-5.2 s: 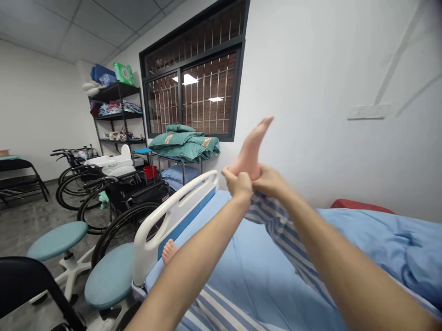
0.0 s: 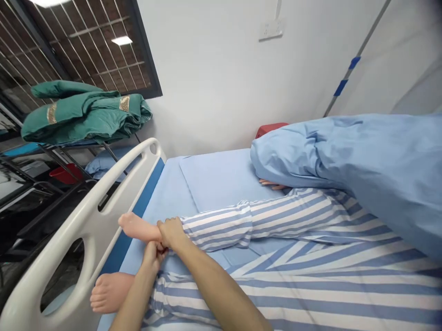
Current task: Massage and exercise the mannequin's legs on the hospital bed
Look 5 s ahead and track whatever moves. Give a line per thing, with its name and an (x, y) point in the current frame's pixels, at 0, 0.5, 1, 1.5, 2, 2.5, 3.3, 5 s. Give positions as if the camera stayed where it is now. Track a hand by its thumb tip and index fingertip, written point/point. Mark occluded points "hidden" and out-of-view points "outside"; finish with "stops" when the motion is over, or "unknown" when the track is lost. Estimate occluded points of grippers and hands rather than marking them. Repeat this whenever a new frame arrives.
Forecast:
mannequin's left leg in striped pajamas: (276, 299) (276, 299) (276, 299) (276, 299) (268, 308) (244, 286) (273, 310) (268, 319)
left hand: (162, 248)/(156, 245) (161, 247)/(161, 248) (170, 250)/(152, 241) (144, 300)/(136, 292) (139, 316)/(133, 306) (145, 312)/(137, 295) unknown
right hand: (162, 242)/(161, 227) (158, 248)/(154, 231) (169, 229)/(172, 229) (150, 246)/(149, 241) (137, 312)/(140, 281) (148, 316)/(146, 284) (142, 322)/(146, 292) (134, 327)/(131, 290)

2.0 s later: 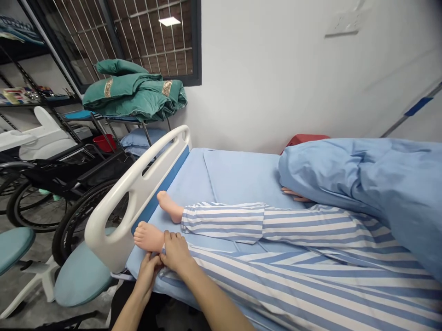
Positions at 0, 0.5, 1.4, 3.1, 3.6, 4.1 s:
mannequin's left leg in striped pajamas: (266, 287) (247, 267) (270, 290) (268, 289) (261, 273) (294, 293)
right hand: (162, 253)/(165, 234) (168, 259)/(168, 238) (164, 261)/(169, 243) (166, 257)/(166, 235) (170, 258)/(171, 239) (157, 247)/(165, 220)

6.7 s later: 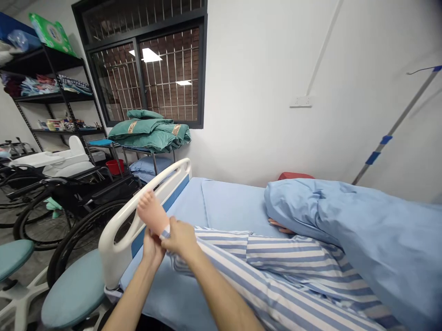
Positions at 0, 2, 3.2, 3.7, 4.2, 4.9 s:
mannequin's left leg in striped pajamas: (262, 290) (259, 310) (276, 296) (269, 320) (268, 322) (262, 323)
right hand: (167, 241)/(171, 225) (164, 262)/(169, 243) (156, 239)/(165, 219) (155, 271)/(162, 253) (153, 266)/(161, 251) (148, 268)/(156, 249)

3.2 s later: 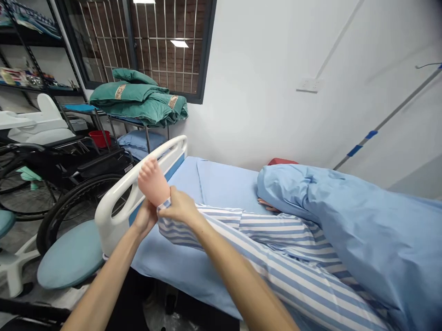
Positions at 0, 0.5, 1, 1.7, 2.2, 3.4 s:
mannequin's left leg in striped pajamas: (262, 259) (250, 275) (249, 276) (245, 277) (242, 274) (242, 274)
right hand: (160, 214)/(168, 195) (154, 241)/(160, 226) (152, 237)/(160, 224) (148, 239)/(154, 222) (186, 228)/(187, 222) (180, 206)/(178, 207)

